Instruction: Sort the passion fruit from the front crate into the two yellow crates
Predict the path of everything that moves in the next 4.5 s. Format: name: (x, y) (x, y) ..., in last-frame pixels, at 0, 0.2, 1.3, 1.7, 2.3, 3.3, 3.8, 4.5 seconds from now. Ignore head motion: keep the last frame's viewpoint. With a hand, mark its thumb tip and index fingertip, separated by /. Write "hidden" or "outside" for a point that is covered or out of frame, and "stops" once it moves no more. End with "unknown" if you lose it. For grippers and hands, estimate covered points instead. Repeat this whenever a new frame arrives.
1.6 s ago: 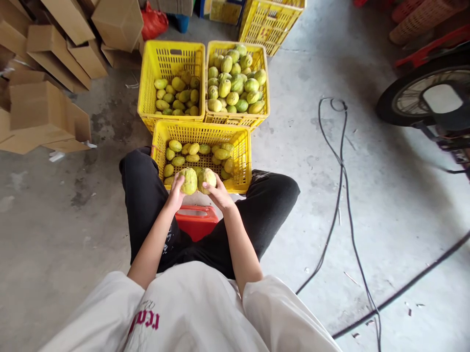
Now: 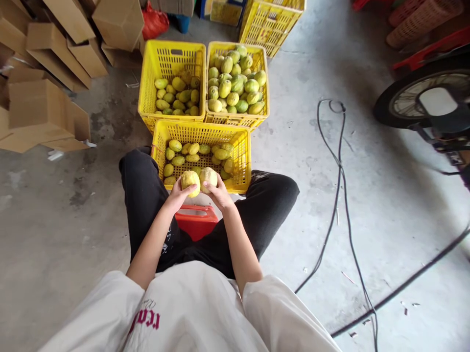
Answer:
yellow-green passion fruit: (190, 183) (188, 182) (186, 187) (181, 184) (216, 125) hidden hidden hidden
pale yellow passion fruit: (209, 179) (206, 179) (203, 189) (179, 81) hidden hidden hidden hidden
left hand: (198, 183)/(190, 175) (197, 182)/(186, 176) (194, 182)/(181, 179) (188, 180)/(175, 179) (213, 103)/(217, 108) unknown
right hand: (203, 180)/(206, 172) (208, 178)/(209, 172) (196, 181)/(202, 179) (188, 134)/(189, 126) (195, 188)/(194, 187) (196, 186)/(195, 187) (198, 185)/(200, 183) (196, 183)/(198, 175)

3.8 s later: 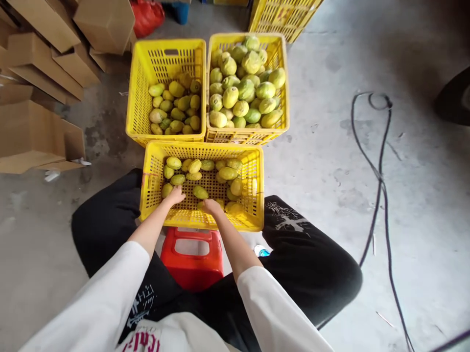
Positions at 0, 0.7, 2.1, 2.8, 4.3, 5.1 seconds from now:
wrinkled yellow passion fruit: (195, 166) (197, 166) (205, 138) (195, 142) (196, 137) (201, 138)
green passion fruit: (200, 193) (199, 194) (235, 144) (225, 145) (226, 138) (230, 141)
left hand: (188, 195)/(186, 188) (205, 173)/(199, 165) (195, 128)/(206, 123) (192, 135)/(201, 129) (188, 127)/(200, 122) (209, 139)/(205, 130)
right hand: (200, 207)/(202, 204) (198, 202)/(201, 191) (244, 133)/(233, 134) (237, 137)/(226, 131) (227, 133)/(228, 124) (240, 122)/(221, 128)

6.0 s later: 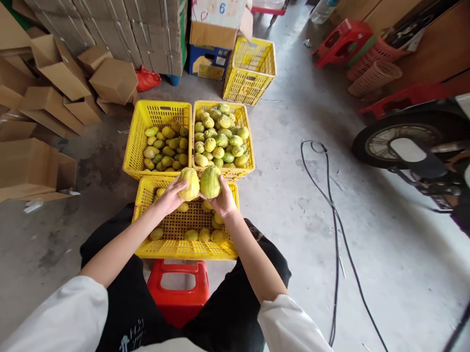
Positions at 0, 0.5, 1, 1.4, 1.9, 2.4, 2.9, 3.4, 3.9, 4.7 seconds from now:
left hand: (188, 181)/(191, 176) (179, 174)/(186, 167) (185, 182)/(190, 172) (185, 178)/(189, 173) (180, 179)/(186, 175) (186, 178)/(191, 172) (180, 175)/(188, 175) (181, 177)/(190, 171) (183, 177)/(190, 173) (192, 184)/(191, 173)

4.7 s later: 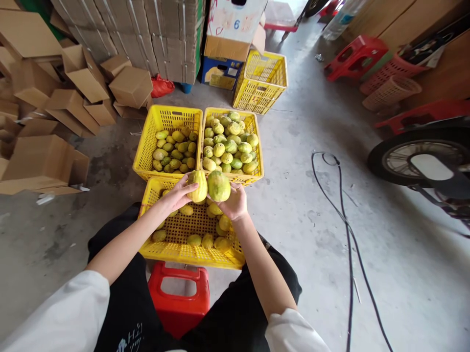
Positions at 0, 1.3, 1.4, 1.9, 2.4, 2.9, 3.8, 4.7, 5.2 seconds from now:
wrinkled yellow passion fruit: (197, 186) (194, 182) (194, 181) (195, 181) (190, 183) (184, 187) (178, 183) (186, 191) (185, 185)
green passion fruit: (219, 186) (216, 183) (216, 181) (218, 183) (213, 183) (206, 190) (199, 189) (204, 195) (206, 190)
left hand: (200, 185)/(200, 174) (189, 175)/(197, 167) (188, 175)/(195, 164) (194, 176)/(199, 173) (186, 176)/(196, 173) (186, 187)/(188, 174) (181, 184)/(185, 178) (189, 189)/(190, 182) (182, 181)/(187, 175)
right hand: (227, 180)/(216, 176) (223, 182)/(217, 171) (222, 179)/(216, 171) (228, 177)/(214, 176) (222, 179)/(213, 176) (207, 189)/(207, 179) (202, 186)/(197, 184) (209, 193)/(204, 183) (212, 189)/(205, 183)

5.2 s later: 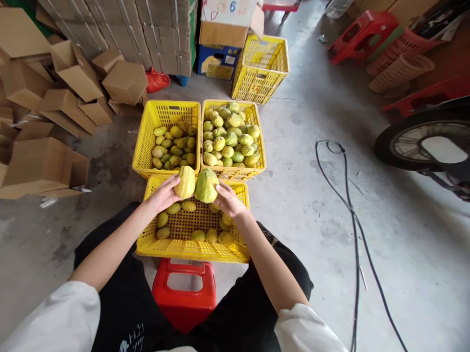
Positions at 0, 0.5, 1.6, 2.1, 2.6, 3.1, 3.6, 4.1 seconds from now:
wrinkled yellow passion fruit: (185, 182) (184, 186) (181, 211) (189, 221) (225, 164) (235, 159) stops
green passion fruit: (207, 186) (205, 187) (206, 209) (166, 132) stops
left hand: (182, 179)/(187, 172) (183, 180)/(186, 175) (182, 198)/(180, 203) (193, 208)/(189, 213) (230, 158)/(224, 155) (225, 172)/(227, 157) (177, 216)/(175, 202) (176, 208)/(170, 200)
right hand: (213, 184)/(205, 178) (212, 179)/(203, 176) (193, 196)/(198, 199) (211, 175)/(207, 172) (240, 173)/(245, 177) (263, 182)/(268, 184) (220, 188)/(224, 189) unknown

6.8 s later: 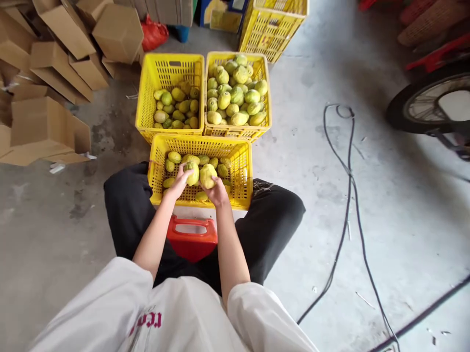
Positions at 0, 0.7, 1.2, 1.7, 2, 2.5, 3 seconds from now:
yellow-green passion fruit: (187, 187) (186, 207) (189, 204) (184, 200) (188, 202) stops
yellow passion fruit: (209, 176) (209, 209) (210, 206) stops
right hand: (209, 175)/(210, 171) (215, 211)/(211, 201) (211, 208)/(212, 195) (210, 206)/(208, 199) (209, 207)/(211, 197) (215, 201)/(214, 191) (209, 207)/(209, 198)

